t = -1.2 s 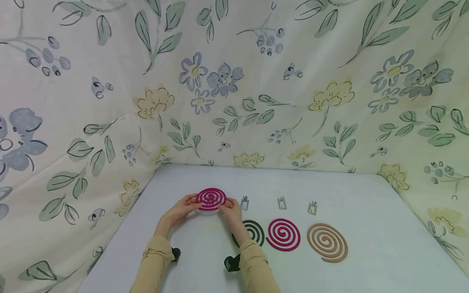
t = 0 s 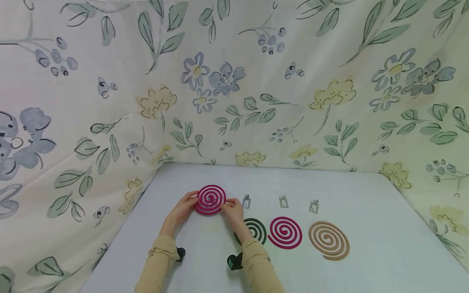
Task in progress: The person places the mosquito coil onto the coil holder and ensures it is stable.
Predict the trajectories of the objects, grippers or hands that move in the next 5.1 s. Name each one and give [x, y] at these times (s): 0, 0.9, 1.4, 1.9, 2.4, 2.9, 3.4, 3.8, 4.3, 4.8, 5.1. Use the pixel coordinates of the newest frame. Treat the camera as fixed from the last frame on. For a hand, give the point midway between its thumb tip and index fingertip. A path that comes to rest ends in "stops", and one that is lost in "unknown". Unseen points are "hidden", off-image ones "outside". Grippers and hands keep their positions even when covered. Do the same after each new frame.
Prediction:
dark green mosquito coil: [251, 233] [251, 233] [251, 233] [251, 233] [251, 233] [250, 233] [248, 234] [247, 233] [247, 234] [249, 224] [249, 215]
left hand: [197, 197] [195, 196] [187, 204] [200, 205] [237, 213] [242, 228] [239, 232] [237, 233] [238, 235] [240, 225] [240, 217]
right hand: [223, 204] [224, 203] [232, 206] [250, 216] [263, 227] [263, 238] [262, 240] [260, 240] [259, 238] [261, 225] [263, 216]

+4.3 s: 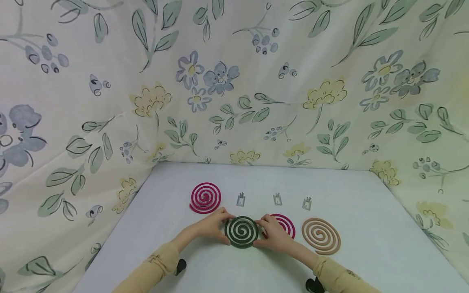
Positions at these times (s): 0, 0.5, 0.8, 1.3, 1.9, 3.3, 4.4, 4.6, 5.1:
dark green mosquito coil: [241, 231] [243, 221] [244, 213] [245, 200] [244, 191] stops
left hand: [233, 232] [234, 222] [235, 214] [232, 202] [233, 196] stops
right hand: [253, 235] [255, 222] [257, 213] [259, 202] [256, 195] [253, 195] stops

